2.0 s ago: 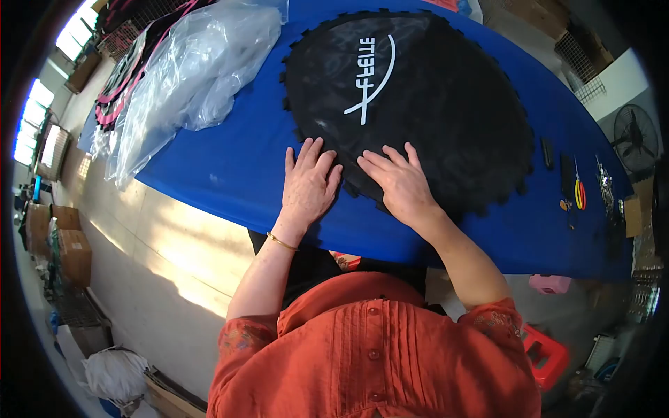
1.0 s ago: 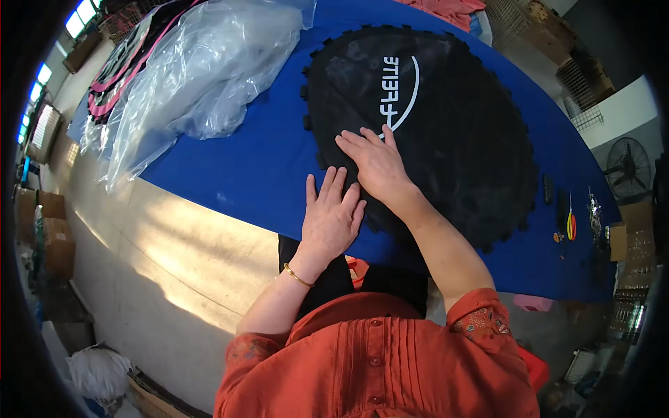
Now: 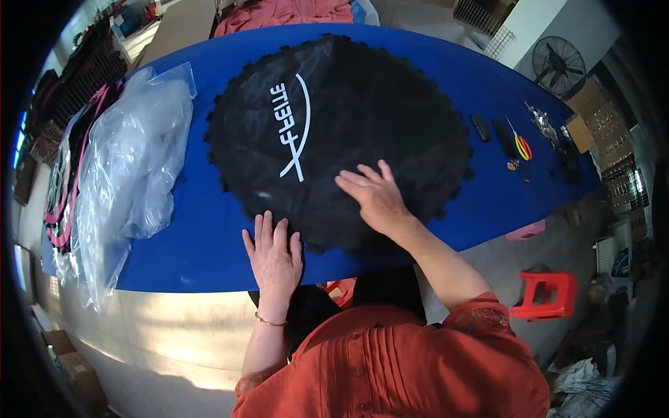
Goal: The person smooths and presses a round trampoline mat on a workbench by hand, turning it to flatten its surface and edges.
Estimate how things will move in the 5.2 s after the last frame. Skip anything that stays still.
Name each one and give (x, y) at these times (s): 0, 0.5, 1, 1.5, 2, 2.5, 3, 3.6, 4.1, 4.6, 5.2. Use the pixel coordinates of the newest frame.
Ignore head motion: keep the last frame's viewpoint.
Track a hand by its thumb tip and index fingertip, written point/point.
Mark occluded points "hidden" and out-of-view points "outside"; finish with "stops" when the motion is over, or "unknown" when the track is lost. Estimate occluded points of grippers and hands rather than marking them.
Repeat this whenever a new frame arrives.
left hand: (294, 234)/(282, 221) (341, 248)/(345, 241) (497, 402)/(498, 396) (492, 406)/(499, 401) (484, 409)/(494, 406) (480, 413)/(497, 408) (477, 411)/(496, 410) (373, 262)/(377, 248) (370, 259)/(365, 236) (369, 260)/(365, 236) (327, 248)/(307, 227)
right hand: (364, 194)/(340, 178) (381, 208)/(366, 193) stops

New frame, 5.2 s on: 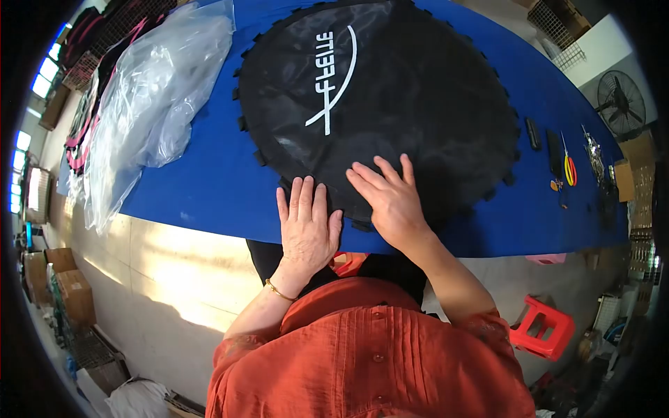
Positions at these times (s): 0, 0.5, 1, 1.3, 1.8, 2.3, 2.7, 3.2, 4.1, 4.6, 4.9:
right hand: (378, 193)/(354, 170) (341, 191)/(322, 169) (336, 191)/(319, 169) (329, 178)/(310, 158) (332, 180)/(314, 160) (337, 186)/(319, 167) (338, 189)/(319, 170) (336, 184)/(317, 166) (338, 183)/(318, 164) (338, 188)/(320, 169) (332, 183)/(315, 161)

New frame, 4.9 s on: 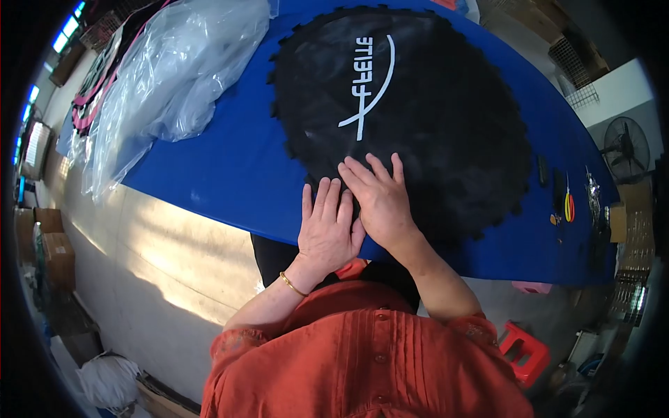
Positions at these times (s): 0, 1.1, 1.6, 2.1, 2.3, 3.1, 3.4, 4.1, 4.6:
right hand: (358, 188)/(345, 164) (466, 204)/(459, 176) (460, 211)/(454, 182) (455, 208)/(449, 178) (458, 192)/(452, 165) (444, 196)/(438, 166) (448, 182)/(443, 153) (407, 159)/(398, 129) (372, 141)/(357, 114)

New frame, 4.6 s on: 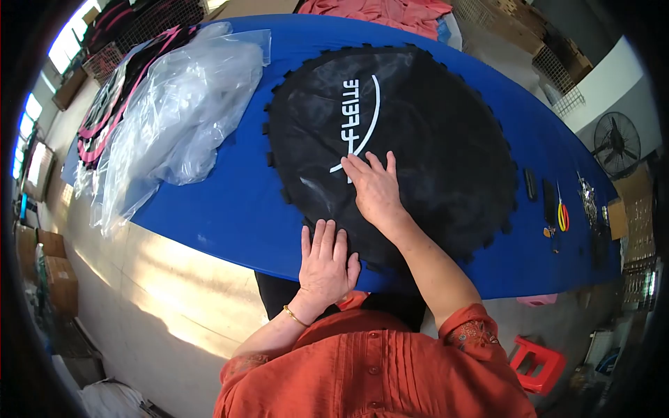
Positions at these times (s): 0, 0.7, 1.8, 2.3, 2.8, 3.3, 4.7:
left hand: (354, 257)/(342, 231) (354, 257)/(342, 231) (356, 259)/(344, 233) (359, 255)/(345, 231) (358, 255)/(345, 230) (357, 256)/(341, 230) (342, 246)/(334, 225)
right hand: (362, 182)/(346, 158) (346, 170)/(321, 149) (341, 164)/(312, 140) (330, 156)/(305, 139) (348, 210)/(323, 192) (369, 225)/(342, 210) (426, 235)/(429, 216)

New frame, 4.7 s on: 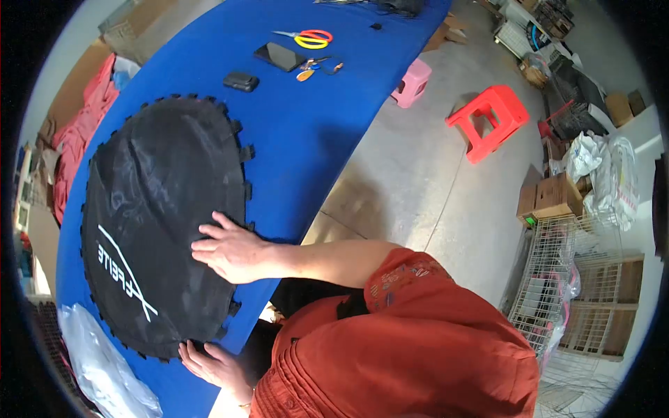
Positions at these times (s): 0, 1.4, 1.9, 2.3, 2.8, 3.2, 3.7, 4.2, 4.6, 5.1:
left hand: (203, 344)/(186, 341) (211, 313)/(196, 312) (199, 325)/(186, 324) (197, 328)/(183, 326) (193, 331)/(180, 329) (191, 338)/(177, 335) (194, 346)/(179, 342) (200, 349)/(186, 346) stops
right hand: (212, 265)/(197, 253) (201, 275)/(192, 264) (204, 274)/(194, 261) (204, 273)/(194, 261) (205, 275)/(194, 262) (205, 275)/(195, 263) (209, 274)/(199, 263) (213, 269)/(195, 254) (216, 266)/(197, 255) (218, 268)/(201, 264)

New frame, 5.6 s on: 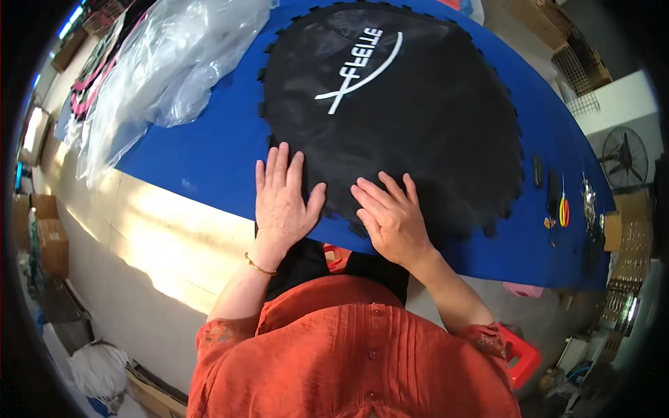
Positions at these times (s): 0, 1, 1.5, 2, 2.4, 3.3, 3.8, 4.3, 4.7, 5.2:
round black trampoline mat with white logo: (395, 115) (389, 104) (387, 103) (388, 105) (389, 107) (390, 111) (394, 114) stops
left hand: (317, 184)/(298, 153) (319, 186)/(293, 155) (318, 184)/(294, 157) (317, 184)/(294, 155) (317, 184)/(295, 155) (308, 200)/(306, 193) outside (229, 212)/(242, 191) (292, 199)/(291, 184) (344, 223)/(339, 196)
right hand: (362, 213)/(358, 190) (323, 133)/(295, 113) (331, 142)/(301, 127) (336, 155)/(309, 137) (349, 175)/(322, 157) (355, 181)/(326, 163) (374, 193)/(346, 175) (390, 201)/(359, 187) (368, 196)/(336, 180) (402, 185)/(377, 159)

